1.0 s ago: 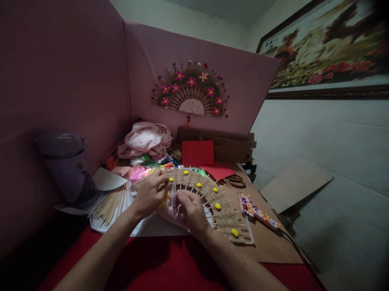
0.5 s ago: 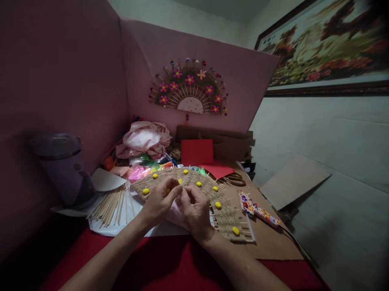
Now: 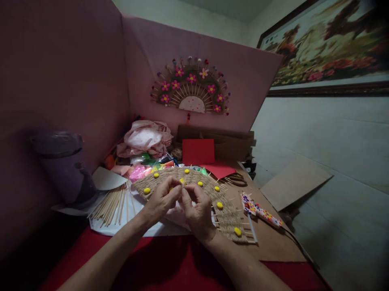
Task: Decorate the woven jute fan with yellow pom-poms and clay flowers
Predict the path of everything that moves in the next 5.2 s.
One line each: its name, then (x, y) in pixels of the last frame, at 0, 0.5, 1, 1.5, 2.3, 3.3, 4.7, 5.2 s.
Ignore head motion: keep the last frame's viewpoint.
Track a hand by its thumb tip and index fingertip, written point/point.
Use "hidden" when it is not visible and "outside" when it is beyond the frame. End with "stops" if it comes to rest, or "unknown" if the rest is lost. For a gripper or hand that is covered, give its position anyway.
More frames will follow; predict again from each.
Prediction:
left hand: (183, 186)/(181, 190) (182, 186)/(180, 191) (183, 189)/(181, 195) (182, 186)/(178, 195) (182, 192)/(179, 198) (179, 194)/(178, 199) (183, 192)/(187, 189) (181, 191)/(185, 192)
right hand: (183, 191)/(180, 192) (183, 192)/(180, 194) (185, 188)/(182, 194) (184, 192)/(180, 195) (185, 193)/(181, 195) (184, 195)/(182, 200) (189, 192)/(189, 188) (191, 191)/(190, 187)

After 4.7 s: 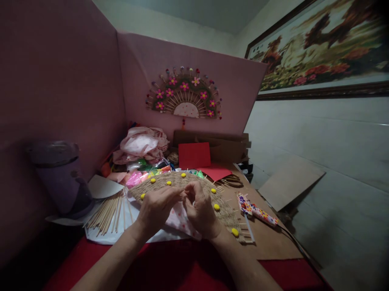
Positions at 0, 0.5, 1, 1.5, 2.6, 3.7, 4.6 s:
small plastic bag of yellow clay: hidden (181, 193) (182, 192) (182, 194) (184, 197) (180, 199) (182, 203)
left hand: (179, 195)/(183, 192) (178, 195)/(181, 195) (180, 200)/(180, 202) (181, 198)/(180, 204) (178, 191)/(177, 194) (178, 188)/(175, 191) (181, 193)/(177, 196)
right hand: (186, 195)/(185, 191) (187, 194)/(187, 190) (189, 193)/(188, 189) (189, 194)/(188, 189) (174, 201)/(174, 195) (183, 190)/(184, 189) (185, 189)/(188, 192)

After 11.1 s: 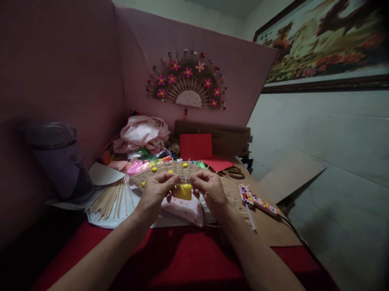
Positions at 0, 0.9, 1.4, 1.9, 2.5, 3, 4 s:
small plastic bag of yellow clay: (183, 191) (182, 192) (181, 185) (186, 179) (190, 159) (182, 145) (183, 149)
left hand: (183, 177)/(181, 181) (185, 176)/(185, 180) (185, 179)/(183, 178) (190, 181)/(184, 176) (178, 170)/(177, 172) (188, 184)/(186, 187) (184, 188)/(187, 190)
right hand: (190, 176)/(193, 182) (189, 177)/(191, 183) (192, 170)/(191, 178) (193, 169)/(195, 177) (199, 154)/(200, 161) (187, 142)/(184, 143) (234, 178)/(230, 179)

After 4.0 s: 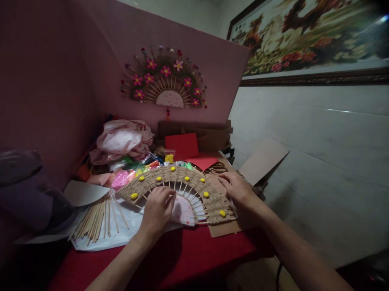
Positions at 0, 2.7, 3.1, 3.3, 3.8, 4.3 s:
woven jute fan with yellow dots: (181, 190) (176, 174) (171, 175) (168, 178) (169, 182) (168, 182)
left hand: (174, 196)/(177, 197) (183, 208)/(183, 184) (180, 204)/(180, 183) (178, 205)/(178, 186) (175, 208)/(177, 190) (177, 206)/(176, 189)

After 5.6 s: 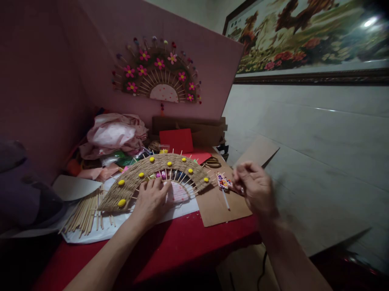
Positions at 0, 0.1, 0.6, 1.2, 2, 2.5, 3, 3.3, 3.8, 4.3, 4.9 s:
left hand: (170, 199)/(170, 184) (170, 199)/(170, 184) (170, 201)/(170, 183) (162, 186)/(162, 184) (169, 185)/(173, 187) (169, 186)/(171, 191) (162, 191)/(168, 190) (152, 182)/(154, 182) (132, 170)/(134, 171) (98, 167)/(101, 168) (117, 171)/(112, 172)
right hand: (238, 166)/(240, 172) (258, 163)/(262, 169) (230, 246)/(232, 251) (181, 178)/(180, 180) (168, 262)/(170, 267) (155, 290)/(139, 273) (141, 274)/(136, 270) (133, 228)/(138, 226) (142, 223)/(140, 225) (147, 226)/(142, 228) (147, 226)/(141, 228)

